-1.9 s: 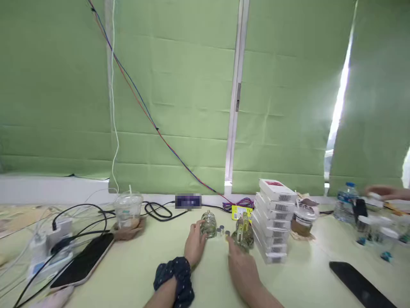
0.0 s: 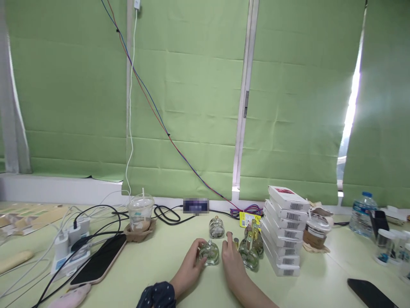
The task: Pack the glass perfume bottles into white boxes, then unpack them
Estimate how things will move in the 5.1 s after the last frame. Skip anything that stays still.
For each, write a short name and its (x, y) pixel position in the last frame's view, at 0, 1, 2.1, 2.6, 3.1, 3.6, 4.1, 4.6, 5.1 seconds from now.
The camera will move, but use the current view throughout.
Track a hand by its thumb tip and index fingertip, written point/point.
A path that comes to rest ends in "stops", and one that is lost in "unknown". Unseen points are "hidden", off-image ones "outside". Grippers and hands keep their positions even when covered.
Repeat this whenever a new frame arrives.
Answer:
round clear glass perfume bottle: (209, 253) (215, 261) (219, 262) (219, 262) (220, 261) (226, 273) stops
silver perfume cap: hidden (229, 261) (221, 269) (194, 245) (208, 261) hidden hidden hidden hidden
left hand: (206, 257)/(208, 246) (209, 266)/(212, 254) (224, 271)/(224, 271) (201, 242)/(201, 237) (219, 262)/(219, 243) (223, 274)/(226, 255) stops
right hand: (233, 252)/(223, 245) (229, 251)/(232, 264) (223, 258)/(226, 275) (229, 251)/(231, 260) (229, 251)/(229, 256) (225, 256)/(227, 252) (225, 260)/(227, 252) (222, 262)/(224, 256) (221, 262)/(225, 257)

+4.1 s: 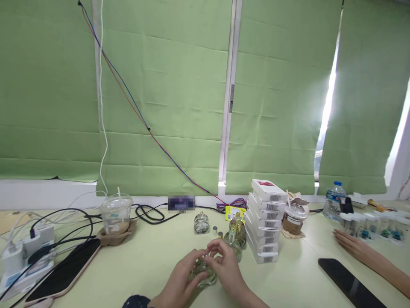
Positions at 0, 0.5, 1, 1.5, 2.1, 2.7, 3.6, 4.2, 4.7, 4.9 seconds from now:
round clear glass perfume bottle: (204, 273) (204, 273) (204, 273) (203, 273) (204, 273) (204, 273) (203, 272) (205, 271) (215, 266) (221, 259)
silver perfume cap: hidden hidden hidden hidden hidden (212, 245) (205, 259) (205, 258) (218, 252) hidden
left hand: (204, 272)/(209, 255) (206, 272)/(211, 256) (205, 273)/(209, 255) (200, 271)/(202, 247) (198, 294)/(204, 270) (205, 274)/(198, 241) (206, 273)/(209, 251) (202, 273)/(209, 252) (201, 267)/(198, 238) (195, 250)/(199, 232)
right hand: (205, 258)/(208, 250) (202, 261)/(205, 254) (201, 261)/(206, 256) (203, 262)/(208, 251) (194, 281)/(193, 281) (216, 245)/(212, 240) (208, 257)/(207, 243) (209, 279)/(204, 251) (223, 264)/(213, 250) (230, 255)/(220, 240)

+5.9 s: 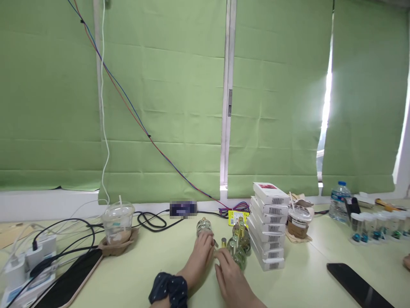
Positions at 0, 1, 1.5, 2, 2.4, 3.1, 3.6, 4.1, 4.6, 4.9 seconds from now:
round clear glass perfume bottle: (204, 228) (204, 228) (204, 228) (204, 230) (204, 230) (206, 287) (205, 290) (205, 289) (205, 290) (206, 294)
silver perfume cap: (215, 244) (205, 280) (190, 241) hidden hidden hidden hidden hidden hidden hidden
left hand: (211, 247)/(217, 248) (212, 277)/(211, 279) (195, 239)/(195, 235) (203, 230)/(200, 226) (203, 230)/(201, 227) (205, 285)/(199, 283) (205, 288)/(199, 285) (206, 290)/(198, 286) (203, 295)/(198, 271) outside/(202, 290)
right hand: (221, 267)/(209, 258) (207, 272)/(210, 281) (209, 274)/(213, 282) (201, 288)/(208, 291) (201, 287)/(207, 292) (209, 264)/(210, 265) (208, 273)/(206, 274) (208, 276)/(208, 263) (209, 279)/(208, 263) (205, 294)/(202, 287)

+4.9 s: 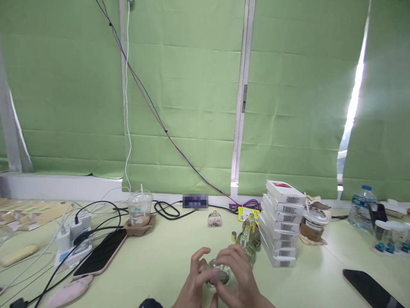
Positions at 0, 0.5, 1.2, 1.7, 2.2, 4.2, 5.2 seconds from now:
round clear glass perfume bottle: (218, 273) (218, 273) (218, 273) (217, 272) (218, 271) (237, 253) (236, 254)
glass perfume bottle with pink pattern: (215, 220) (215, 220) (215, 220) (215, 220) (215, 220) hidden (207, 229)
silver perfume cap: hidden hidden (220, 250) (219, 258) (219, 259) hidden hidden
left hand: (214, 288)/(215, 271) (218, 290)/(213, 263) (216, 279)/(217, 245) (216, 275)/(222, 254) (215, 276)/(222, 255) unknown
right hand: (218, 276)/(215, 268) (210, 278)/(208, 273) (222, 252)/(220, 242) (221, 258)/(219, 242) (221, 269)/(217, 256) (248, 244)/(237, 235) (242, 247)/(236, 234)

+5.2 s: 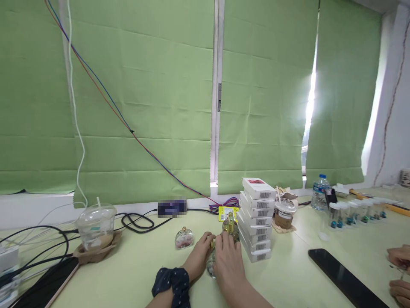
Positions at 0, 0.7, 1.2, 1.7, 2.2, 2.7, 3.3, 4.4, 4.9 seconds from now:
round clear glass perfume bottle: (212, 266) (212, 278) stops
glass perfume bottle with pink pattern: (184, 239) (184, 239) (184, 239) (184, 239) (184, 239) (182, 244) (191, 297) stops
gold perfume cap: (213, 240) (192, 264) (197, 270) (186, 272) (166, 253) (168, 270) (172, 297) hidden hidden
left hand: (213, 248)/(221, 240) (198, 276)/(194, 257) (198, 279)/(198, 275) (195, 266)/(195, 277) (173, 244)/(174, 239) (185, 244)/(182, 244) (194, 297)/(191, 291) (191, 303)/(195, 274) (190, 304)/(195, 274)
right hand: (221, 253)/(215, 240) (204, 273)/(191, 265) (199, 273)/(194, 273) (192, 276)/(188, 279) (185, 295)/(190, 292) (182, 289)/(186, 289) (193, 278)/(191, 277) (193, 285)/(190, 266) (192, 285)/(191, 267)

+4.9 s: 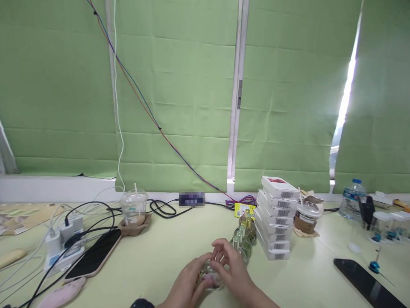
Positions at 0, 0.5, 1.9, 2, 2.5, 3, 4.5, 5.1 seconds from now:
glass perfume bottle with pink pattern: (211, 276) (211, 276) (209, 270) (209, 271) (212, 277) (212, 277) (217, 275) (227, 272)
gold perfume cap: hidden hidden (198, 282) (201, 277) (213, 256) (212, 262) (220, 255) (227, 254)
left hand: (210, 280)/(214, 256) (210, 280)/(214, 256) (209, 290)/(208, 269) (210, 289)/(206, 275) (206, 283)/(205, 245) (209, 280)/(215, 255) (212, 283)/(212, 268) (220, 276)/(219, 262)
right hand: (213, 264)/(211, 249) (213, 264)/(210, 249) (203, 283)/(197, 290) (205, 280)/(199, 281) (217, 251)/(213, 250) (216, 260)/(213, 246) (224, 259)/(213, 251) (268, 190)/(277, 182)

